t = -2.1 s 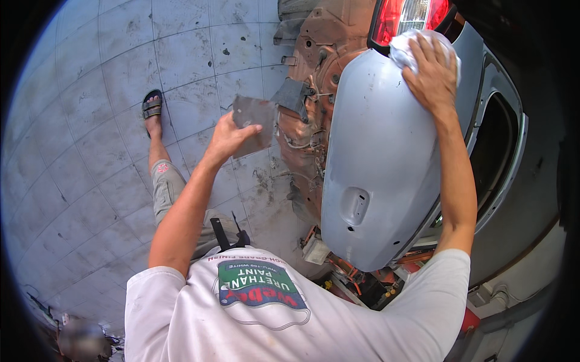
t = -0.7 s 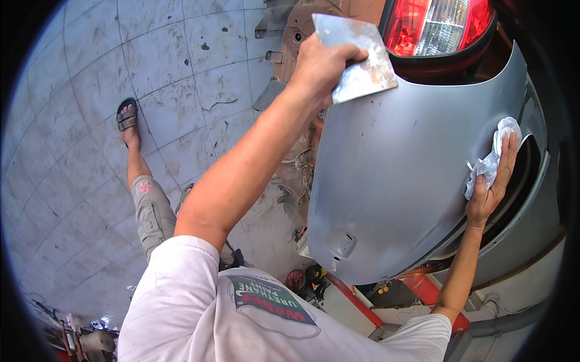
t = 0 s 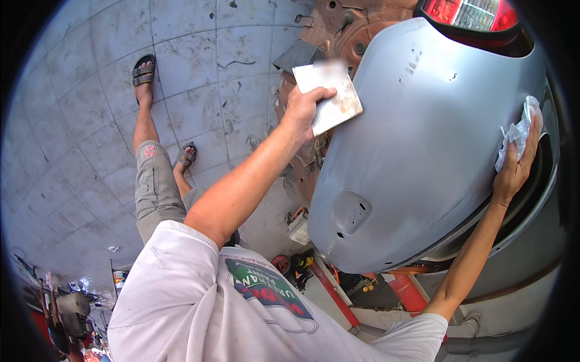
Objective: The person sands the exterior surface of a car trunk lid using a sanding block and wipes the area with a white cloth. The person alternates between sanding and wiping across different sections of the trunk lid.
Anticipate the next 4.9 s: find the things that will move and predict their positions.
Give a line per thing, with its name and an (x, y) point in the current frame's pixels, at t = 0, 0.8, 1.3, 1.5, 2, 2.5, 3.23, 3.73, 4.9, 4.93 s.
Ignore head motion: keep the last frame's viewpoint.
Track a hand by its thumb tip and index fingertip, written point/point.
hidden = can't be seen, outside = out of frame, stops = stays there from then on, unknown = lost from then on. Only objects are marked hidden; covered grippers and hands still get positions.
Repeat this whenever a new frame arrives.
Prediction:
flat square metal scraper: (327, 97) (339, 88) (357, 45) (359, 49) (350, 108) (378, 82) (366, 94) (384, 71) (374, 61) (375, 61)
left hand: (333, 94)/(332, 84) (346, 73)/(345, 62) (363, 39)/(359, 31) (369, 34)/(365, 26) (366, 103)/(361, 83) (380, 92)/(374, 78) (380, 87)/(374, 76) (390, 76)/(384, 64) (393, 50)/(386, 39) (393, 50)/(387, 39)

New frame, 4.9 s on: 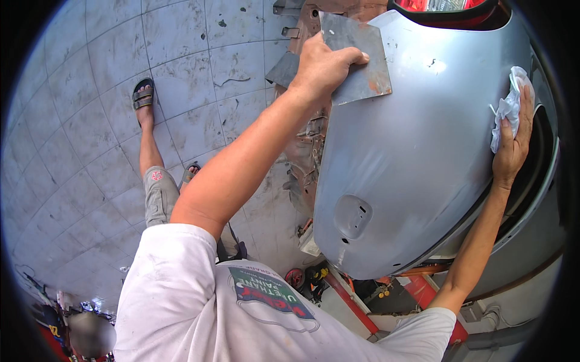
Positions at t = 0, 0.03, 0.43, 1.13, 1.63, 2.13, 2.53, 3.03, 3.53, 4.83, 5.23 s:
flat square metal scraper: (355, 58) (356, 58) (372, 38) (414, 47) (401, 63) (396, 61) (334, 117) (346, 107) (290, 108) (160, 170) (161, 87)
white cloth: (511, 108) (512, 108) (513, 108) (511, 102) (512, 108) (510, 104) (509, 101) (512, 104) (476, 43) (391, 218) (393, 220)
left hand: (371, 44)/(364, 34) (372, 44)/(365, 34) (374, 40)/(366, 32) (416, 50)/(405, 33) (413, 59)/(408, 45) (410, 55)/(401, 40) (350, 108)/(347, 90) (357, 104)/(348, 87) (292, 106)/(285, 93) (167, 171)/(163, 154) (170, 96)/(173, 83)
right hand: (508, 116)/(520, 86) (508, 117)/(520, 86) (509, 114)/(521, 86) (506, 111)/(518, 82) (505, 112)/(519, 86) (502, 108)/(516, 82) (502, 107)/(516, 82) (507, 109)/(521, 85) (442, 43)/(456, 14) (363, 207)/(400, 213) (382, 210)/(407, 216)

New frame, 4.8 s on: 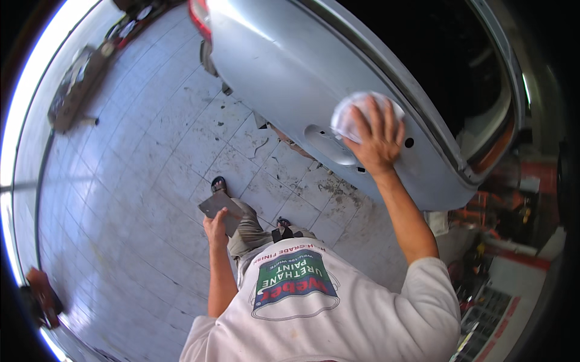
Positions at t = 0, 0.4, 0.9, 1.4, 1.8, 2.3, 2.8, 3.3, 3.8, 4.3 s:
flat square metal scraper: (222, 212) (195, 170) (219, 147) (225, 147) hidden hidden hidden hidden (171, 99) (146, 77)
white cloth: (365, 119) (363, 118) (426, 175) (437, 184) (419, 191) (347, 177) (357, 180) (354, 178) (355, 157) (301, 125)
left hand: (225, 209)/(220, 203) (201, 171)/(200, 166) (225, 151)/(224, 146) (224, 162)/(225, 158) (235, 150)/(235, 145) (222, 121)/(223, 118) (207, 115)/(208, 112) (197, 115)/(197, 111) (159, 105)/(162, 102) (136, 84)/(141, 83)
right hand: (344, 136)/(351, 108) (334, 121)/(358, 103) (422, 168)/(440, 169) (434, 176)/(446, 180) (417, 181)/(425, 188) (360, 182)/(356, 188) (367, 183)/(361, 190) (363, 178)/(358, 188) (360, 148)/(365, 168) (321, 129)/(327, 145)

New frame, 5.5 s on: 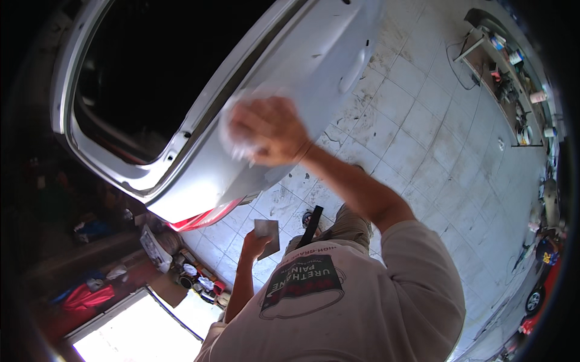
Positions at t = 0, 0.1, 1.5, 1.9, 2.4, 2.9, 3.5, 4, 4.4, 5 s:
flat square metal scraper: (266, 238) (253, 261) (272, 249) (241, 247) (179, 257) (163, 242) (203, 193) (166, 156) (148, 95) (84, 15)
white cloth: (254, 125) (335, 49) (183, 181) (210, 205) (123, 181) (73, 84) hidden (89, 19) hidden hidden
left hand: (271, 238)/(268, 234) (257, 260)/(254, 256) (274, 250)/(272, 246) (237, 246)/(242, 245) (170, 260)/(174, 249) (155, 253)/(155, 242) (185, 210)/(187, 194) (159, 161)/(150, 163) (142, 95)/(132, 104) (83, 5)/(81, 11)
right hand: (250, 149)/(239, 119) (311, 51)/(324, 24) (199, 202)/(173, 191) (211, 213)/(193, 192) (131, 193)/(106, 166) (73, 113)/(61, 92) unknown

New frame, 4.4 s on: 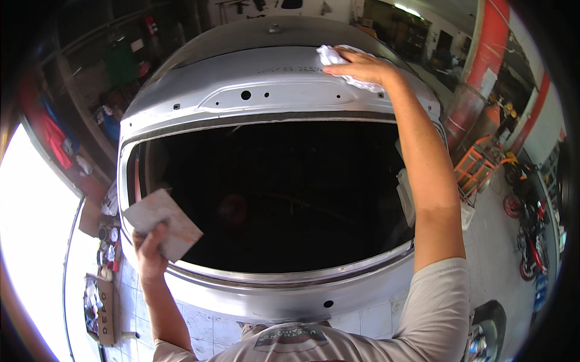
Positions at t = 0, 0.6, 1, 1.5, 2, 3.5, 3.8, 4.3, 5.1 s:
flat square metal scraper: (163, 225) (203, 81) (257, 57) (238, 61) (248, 63) (263, 63) (268, 55) (160, 181) (150, 225)
white cloth: (352, 68) (390, 76) (398, 81) (397, 83) (399, 83) (402, 91) (406, 90) (381, 78) (331, 59)
left hand: (158, 228)/(155, 211) (208, 72)/(212, 65) (258, 57)/(265, 47) (262, 59)/(271, 48) (261, 59)/(264, 47) (278, 60)/(282, 49) (293, 57)/(292, 48) (161, 181)/(163, 139) (153, 231)/(149, 186)
right hand: (319, 73)/(331, 50) (374, 73)/(378, 55) (382, 75)/(389, 59) (385, 78)/(391, 61) (388, 74)/(390, 61) (394, 78)/(395, 68) (396, 77)/(396, 67) (352, 62)/(356, 60) (307, 57)/(317, 53)

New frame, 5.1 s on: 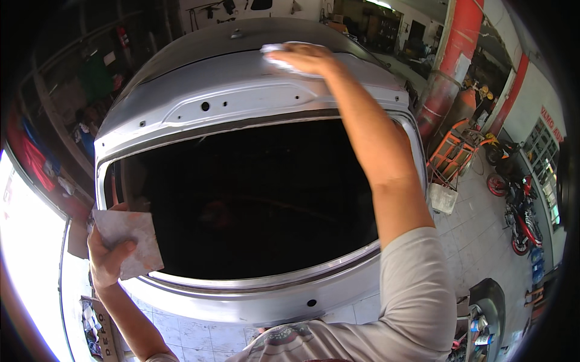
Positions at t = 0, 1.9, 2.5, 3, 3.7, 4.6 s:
flat square metal scraper: (128, 243) (129, 295) (192, 302) (265, 240) (331, 96) (353, 79)
white cloth: (293, 58) (164, 105) (382, 77) (342, 76) (395, 111) (399, 119)
left hand: (131, 247)/(123, 205) (132, 295)/(123, 273) (194, 301)/(175, 271) (275, 243)/(247, 207) (345, 87)/(322, 74) (365, 80)/(339, 63)
right hand: (266, 59)/(279, 53) (143, 122)/(156, 94) (368, 66)/(369, 63) (325, 80)/(316, 62) (390, 122)/(394, 98) (389, 143)/(399, 108)

